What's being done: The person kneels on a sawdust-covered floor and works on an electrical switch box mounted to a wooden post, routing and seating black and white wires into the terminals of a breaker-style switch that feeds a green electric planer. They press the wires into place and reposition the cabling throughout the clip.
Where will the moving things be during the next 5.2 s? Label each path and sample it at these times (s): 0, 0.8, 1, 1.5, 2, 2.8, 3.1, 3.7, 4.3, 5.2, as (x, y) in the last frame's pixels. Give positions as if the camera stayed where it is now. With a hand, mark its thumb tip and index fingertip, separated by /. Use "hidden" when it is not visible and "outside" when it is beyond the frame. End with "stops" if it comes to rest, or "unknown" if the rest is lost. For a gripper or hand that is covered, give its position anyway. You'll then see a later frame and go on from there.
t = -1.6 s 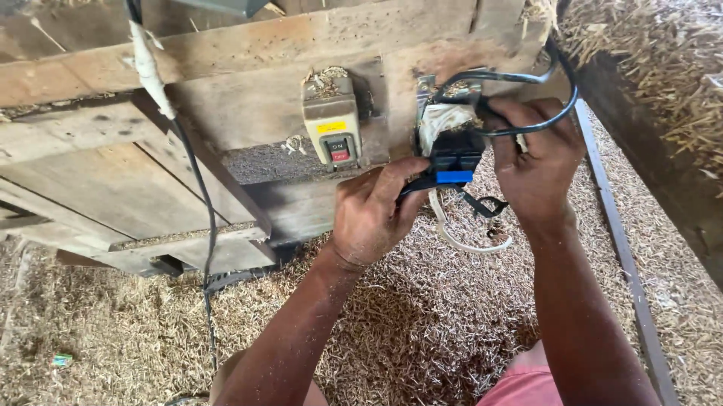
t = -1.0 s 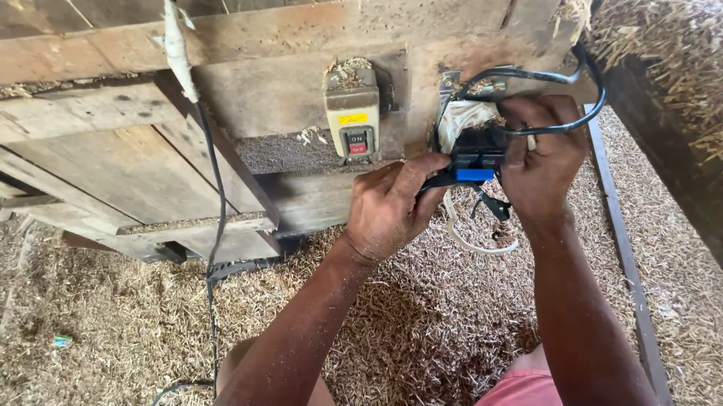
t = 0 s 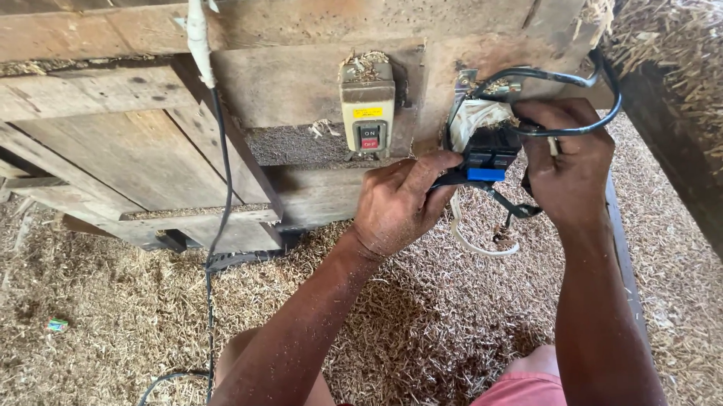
black rubber strap: (519, 210) (515, 230) (514, 225) (503, 226) (512, 218) (516, 224) (513, 217) (512, 212) (518, 209) (517, 202)
small flat wooden stick: (552, 147) (559, 153) (581, 142) (583, 156) (577, 146) (569, 130) (573, 126) (573, 114) (586, 134) hidden
left hand: (455, 184)/(454, 157) (460, 187)/(461, 156) (456, 185)/(455, 157) (458, 192)/(459, 162) (460, 190)/(458, 160) (463, 185)/(461, 156) (456, 177)/(457, 151) (471, 178)/(462, 155) (462, 170)/(458, 155) (469, 190)/(465, 166)
right hand: (538, 134)/(526, 109) (534, 149)/(529, 112) (537, 133)/(536, 114) (544, 120)/(549, 116) (541, 103)/(537, 98) (546, 113)/(536, 98) (537, 106)/(533, 106) (549, 95)/(557, 86) (541, 130)/(558, 88) (549, 109)/(554, 98)

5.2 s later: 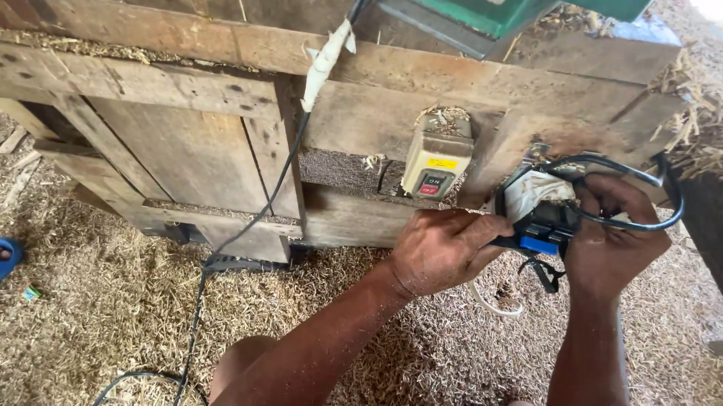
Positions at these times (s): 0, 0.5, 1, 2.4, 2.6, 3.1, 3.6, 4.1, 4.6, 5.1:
black rubber strap: (547, 274) (558, 274) (553, 285) (493, 311) (497, 310) (502, 290) (509, 330) (523, 298) (537, 273) (494, 273)
small flat wooden stick: hidden hidden hidden (586, 373) (604, 369) (551, 352) (570, 381) (605, 361) (615, 342) (559, 324)
left hand: (504, 253)/(505, 230) (502, 253)/(503, 232) (505, 253)/(506, 230) (505, 267)/(515, 255) (506, 263)/(509, 259) (496, 259)/(508, 265) (503, 254)/(507, 242) (514, 254)/(513, 249) (509, 249)/(510, 242) (509, 239)/(508, 238)
right hand: (587, 196)/(594, 188) (586, 194)/(590, 190) (583, 215)/(580, 182) (550, 324)/(553, 313) (563, 319)/(566, 308) (502, 314)/(522, 293) (602, 347)/(585, 325) (625, 296)/(622, 290) (616, 287)/(617, 271) (607, 275)/(599, 306)

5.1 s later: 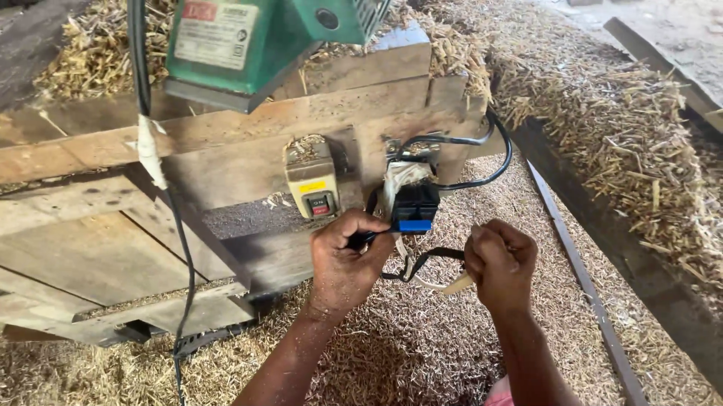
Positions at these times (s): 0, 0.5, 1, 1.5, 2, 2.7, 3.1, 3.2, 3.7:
black rubber strap: (424, 258) (414, 286) (418, 302) (415, 284) (379, 265) (410, 283) (419, 290) (426, 299) (416, 306)
small flat wooden stick: (461, 282) (464, 275) (466, 268) (468, 262) (454, 291) (452, 317) (475, 344) (481, 350) (504, 377)
left hand: (389, 231)/(386, 232) (389, 237)/(385, 233) (388, 237)/(384, 235) (379, 239)/(375, 226) (373, 236)/(352, 207) (391, 243)/(364, 215) (413, 268)/(385, 249) (421, 286)/(396, 269) (167, 369)/(171, 334)
right hand: (477, 229)/(482, 255) (440, 293)/(439, 288) (465, 316)/(479, 322) (431, 259)/(431, 245) (421, 277)/(423, 281) (415, 308)/(419, 312) (409, 323)/(412, 325) (416, 336)/(415, 337) (508, 321)/(500, 314)

